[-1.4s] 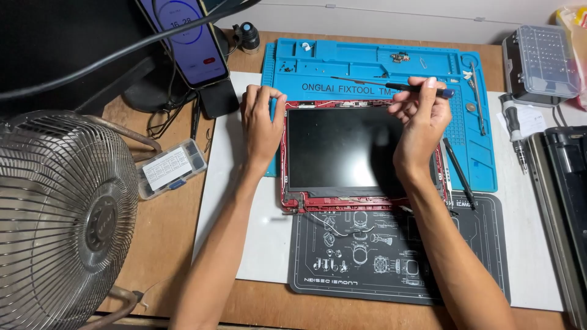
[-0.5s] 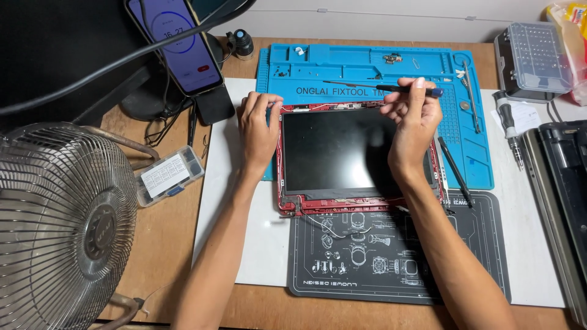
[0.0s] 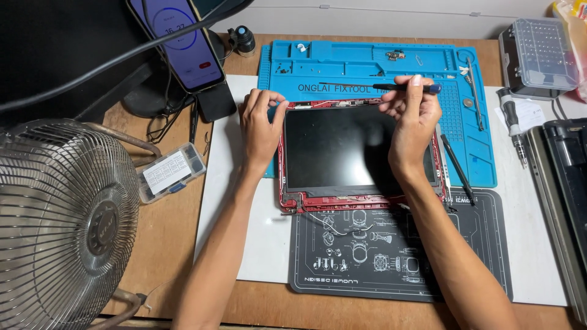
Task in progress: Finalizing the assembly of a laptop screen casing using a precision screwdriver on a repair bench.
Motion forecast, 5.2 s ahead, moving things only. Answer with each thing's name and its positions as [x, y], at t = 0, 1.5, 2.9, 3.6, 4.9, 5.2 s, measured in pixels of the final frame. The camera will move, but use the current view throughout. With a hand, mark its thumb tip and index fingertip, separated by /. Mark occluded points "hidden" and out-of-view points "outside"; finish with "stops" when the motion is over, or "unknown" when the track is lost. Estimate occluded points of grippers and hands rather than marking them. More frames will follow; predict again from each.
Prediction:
precision screwdriver with black and blue handle: [388, 87] [403, 83] [374, 105] [222, 174] [192, 126] [190, 126]
left hand: [286, 102]/[282, 103] [301, 68]/[301, 69] [255, 144]/[265, 136] [188, 207]/[181, 201] [193, 202]/[185, 199] [192, 203]/[184, 198]
right hand: [419, 78]/[397, 81] [435, 78]/[412, 80] [407, 85]/[384, 95] [203, 209]/[224, 198] [194, 183]/[185, 161] [193, 182]/[185, 161]

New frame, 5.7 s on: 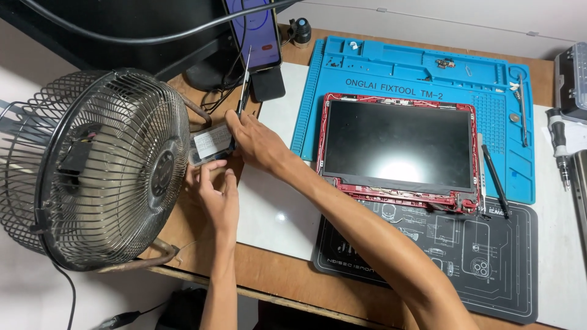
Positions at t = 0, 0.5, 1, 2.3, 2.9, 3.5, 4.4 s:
precision screwdriver with black and blue handle: [242, 99] [242, 95] [250, 98] [347, 89] [352, 84] [403, 172] [315, 123]
clear plastic screw organizer box: [215, 142] [214, 141] [219, 147] [285, 132] [283, 131] [285, 126] [277, 115]
left hand: [231, 169]/[227, 160] [232, 171]/[226, 165] [228, 174]/[224, 168] [294, 149]/[288, 117] [282, 151]/[287, 121] [282, 146]/[291, 120] [287, 132]/[273, 103]
right hand: [237, 153]/[233, 133] [239, 148]/[232, 129] [240, 162]/[238, 138] [319, 120]/[338, 118] [341, 91]/[344, 98] [397, 194]/[392, 192] [301, 121]/[314, 138]

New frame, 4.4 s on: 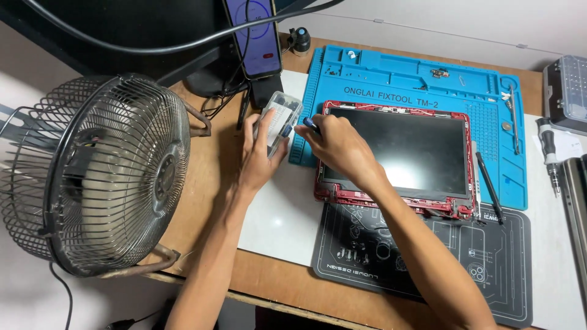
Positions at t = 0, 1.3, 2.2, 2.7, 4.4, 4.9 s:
precision screwdriver with black and blue handle: [316, 130] [327, 143] [345, 114] [419, 116] [427, 112] [421, 113]
clear plastic screw organizer box: [278, 122] [293, 132] [295, 136] [298, 136] [290, 138] [290, 138]
left hand: [287, 139]/[274, 110] [297, 152]/[292, 121] [297, 156]/[295, 130] [289, 140]/[284, 121] unknown
right hand: [302, 128]/[315, 145] [297, 139]/[309, 147] [338, 124]/[339, 127] [409, 112]/[407, 106] [441, 97]/[438, 98] [433, 98]/[432, 98]

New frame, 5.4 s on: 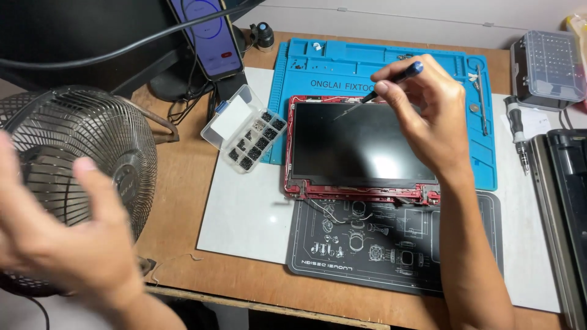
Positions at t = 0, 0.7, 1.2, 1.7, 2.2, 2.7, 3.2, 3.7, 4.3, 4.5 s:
precision screwdriver with black and blue handle: [374, 94] [363, 87] stops
right hand: [379, 80]/[378, 82] [379, 74]/[372, 69] [374, 77]/[368, 71] [375, 76]/[369, 69] [379, 74]/[375, 68] stops

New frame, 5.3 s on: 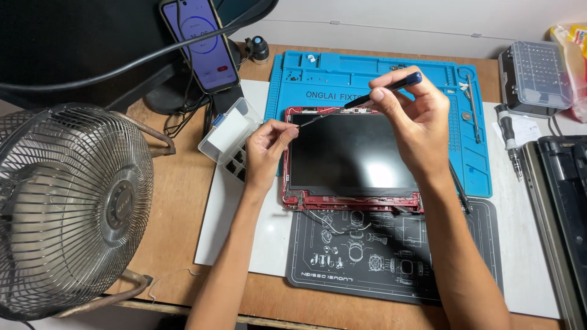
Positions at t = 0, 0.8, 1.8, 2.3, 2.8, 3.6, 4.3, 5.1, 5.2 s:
precision screwdriver with black and blue handle: [358, 103] [346, 98] [444, 74] [494, 81] [482, 84] [479, 87] [473, 91] [425, 95] [406, 106]
left hand: [295, 127]/[297, 127] [281, 123]/[281, 119] [291, 129]/[293, 121] [302, 136]/[301, 125] [304, 138]/[302, 125] [304, 139]/[301, 128] [226, 141]/[250, 134] [198, 145]/[197, 129] [200, 143]/[201, 130]
right hand: [374, 89]/[374, 80] [367, 90]/[389, 81] [474, 57]/[530, 43] [516, 70]/[555, 51] [495, 73]/[531, 54] [510, 63]/[537, 57] [494, 65]/[532, 60] [454, 84]/[469, 69] [426, 92]/[447, 83]

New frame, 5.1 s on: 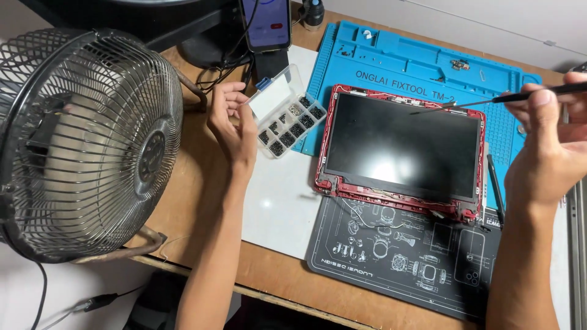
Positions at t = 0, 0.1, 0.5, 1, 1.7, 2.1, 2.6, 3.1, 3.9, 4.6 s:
precision screwdriver with black and blue handle: [503, 99] [481, 107] [345, 155] [300, 154] [326, 136] [322, 139] [326, 138] [326, 138] [329, 134] [354, 128]
left hand: [241, 108]/[243, 90] [244, 106]/[247, 92] [224, 99]/[241, 92] [227, 99]/[250, 118] [256, 117]/[261, 123] [265, 139]/[264, 131] [267, 139]/[268, 136] [266, 138]/[263, 134] [264, 137]/[261, 135] [264, 122]/[261, 122]
right hand: [544, 92]/[566, 78] [513, 96]/[540, 90] [348, 161]/[364, 155] [301, 159]/[301, 155] [338, 142]/[348, 139] [336, 143]/[346, 137] [337, 142]/[348, 136] [338, 142]/[350, 135] [342, 140]/[353, 133] [366, 130]/[382, 124]

